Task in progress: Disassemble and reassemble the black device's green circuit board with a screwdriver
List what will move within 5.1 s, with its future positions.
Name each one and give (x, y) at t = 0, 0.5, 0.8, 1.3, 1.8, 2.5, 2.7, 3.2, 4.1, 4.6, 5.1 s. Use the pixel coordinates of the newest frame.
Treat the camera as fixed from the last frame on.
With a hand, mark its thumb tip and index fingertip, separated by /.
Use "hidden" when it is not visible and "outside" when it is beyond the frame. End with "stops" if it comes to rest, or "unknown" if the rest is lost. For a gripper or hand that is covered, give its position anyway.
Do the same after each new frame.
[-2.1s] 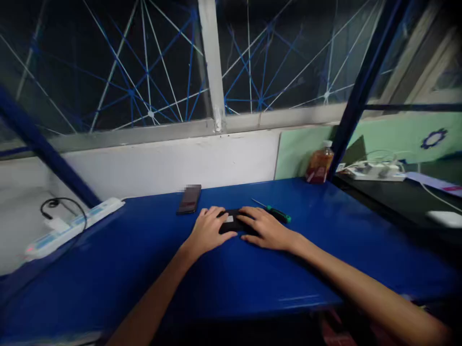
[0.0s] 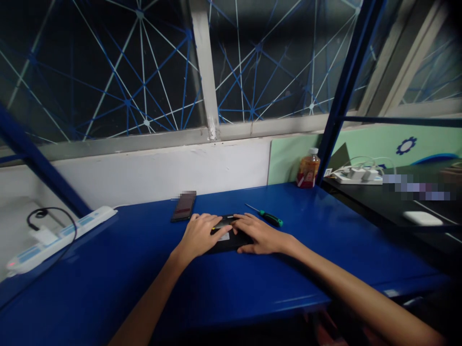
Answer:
green and black screwdriver: (266, 215) (266, 215) (266, 215) (266, 215) (266, 215) (266, 215) (266, 215) (266, 215) (265, 192) (248, 198) (247, 202)
green circuit board on metal base plate: (226, 239) (226, 242) (226, 243) (225, 247) (227, 231) (231, 244) (232, 250) (232, 247) (233, 243) stops
left hand: (229, 227)/(224, 222) (227, 230)/(224, 221) (226, 231)/(227, 227) (224, 228)/(224, 220) (216, 247)/(220, 232) (217, 235)/(220, 235) (222, 237)/(219, 244) (221, 235)/(222, 242) (226, 244)/(225, 231) (236, 232)/(236, 219) (249, 224)/(252, 226)
right hand: (240, 253)/(236, 236) (242, 257)/(236, 237) (242, 259)/(237, 239) (242, 261)/(237, 242) (238, 227)/(243, 226) (244, 227)/(251, 233) (247, 236)/(260, 243) (245, 222)/(259, 228) (263, 190)/(268, 191) (244, 192)/(245, 191) (243, 201)/(247, 199)

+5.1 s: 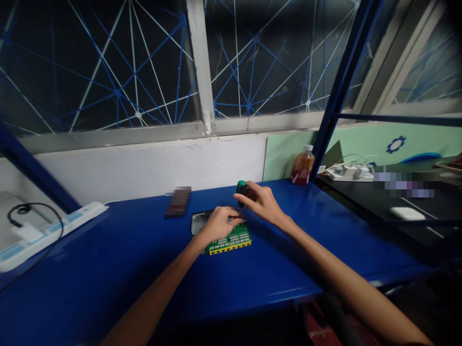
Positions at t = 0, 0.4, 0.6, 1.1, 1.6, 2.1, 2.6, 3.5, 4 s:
right hand: (237, 197)/(241, 195) (236, 197)/(240, 197) (238, 198)/(243, 200) (235, 204)/(239, 201) (233, 209)/(232, 200) stops

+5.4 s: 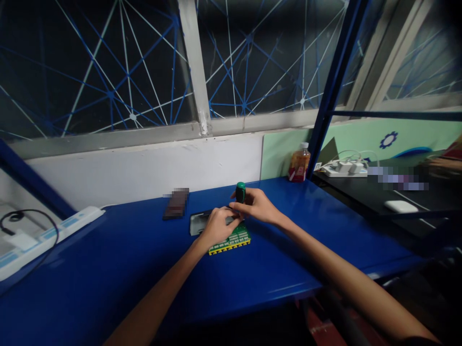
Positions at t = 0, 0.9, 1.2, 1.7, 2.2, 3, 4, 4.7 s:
green and black screwdriver: (241, 200) (240, 200) (237, 199) (240, 197) (241, 197) (241, 196) (255, 182) (228, 210)
left hand: (241, 218)/(244, 219) (240, 220)/(246, 219) (240, 220)/(245, 219) (240, 218)/(245, 218) (236, 220)/(243, 221) (238, 224)/(243, 222) (243, 212)/(246, 208) (228, 233)/(231, 233)
right hand: (232, 206)/(233, 202) (231, 207)/(232, 201) (231, 206)/(231, 202) (233, 199)/(233, 197) (234, 198)/(234, 197) (235, 197)/(235, 196) (249, 181)/(253, 186) (221, 216)/(230, 219)

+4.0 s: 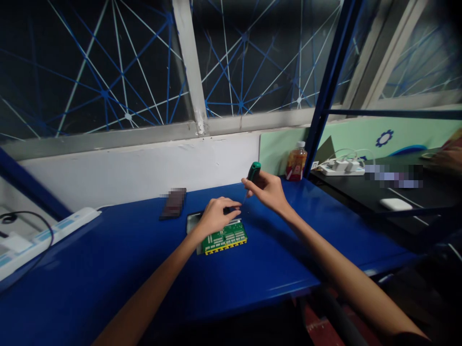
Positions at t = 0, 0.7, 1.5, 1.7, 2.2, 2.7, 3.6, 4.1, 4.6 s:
green and black screwdriver: (250, 182) (224, 209) (223, 210) (223, 211) (221, 212) (222, 213) (220, 213) (226, 213) (224, 212)
left hand: (239, 211)/(243, 207) (224, 233)/(228, 233) (223, 234)/(227, 235) (224, 234)/(228, 234) (225, 235)/(227, 237) (227, 236)/(224, 237) (226, 235)/(226, 234) stops
right hand: (245, 181)/(249, 185) (216, 216)/(226, 218) (218, 220)/(226, 220) (217, 222)/(224, 220) (218, 223)/(227, 221) (216, 227)/(213, 208) (216, 228)/(216, 211) (217, 224)/(214, 206) (216, 224)/(214, 208)

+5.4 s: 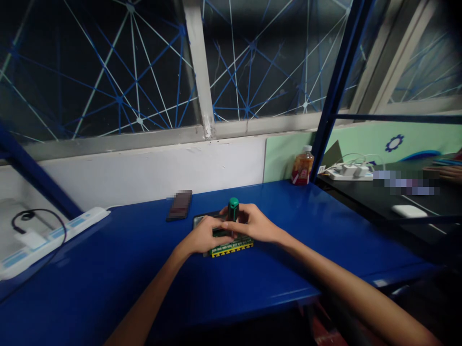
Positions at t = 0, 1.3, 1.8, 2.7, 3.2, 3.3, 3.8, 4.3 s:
green and black screwdriver: (233, 215) (232, 216) (231, 216) (233, 212) (252, 190) (260, 181) (277, 173) (221, 193)
left hand: (233, 239)/(236, 238) (232, 238)/(235, 239) (234, 239)/(236, 239) (231, 238)/(237, 238) (235, 229)/(239, 227) (241, 226)/(245, 224) (255, 215)/(255, 213) (217, 224)/(221, 219)
right hand: (225, 226)/(222, 218) (225, 230)/(224, 224) (225, 231)/(225, 226) (227, 221)/(227, 219) (246, 191)/(246, 194) (253, 184)/(253, 187) (271, 169)/(271, 178) (214, 198)/(220, 199)

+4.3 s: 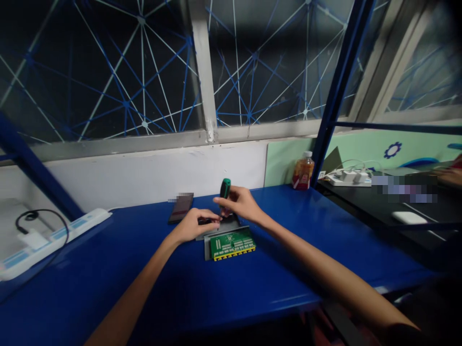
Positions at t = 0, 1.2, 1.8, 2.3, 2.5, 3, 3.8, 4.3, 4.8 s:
green and black screwdriver: (224, 196) (214, 210) (213, 212) (212, 211) (213, 211) stops
left hand: (219, 227)/(223, 223) (218, 232)/(219, 234) stops
right hand: (217, 201)/(223, 202) (208, 216)/(218, 217) (208, 218)/(216, 213) (208, 220)/(215, 214) (208, 217)/(215, 214) (206, 217)/(209, 209) (207, 220)/(216, 217) stops

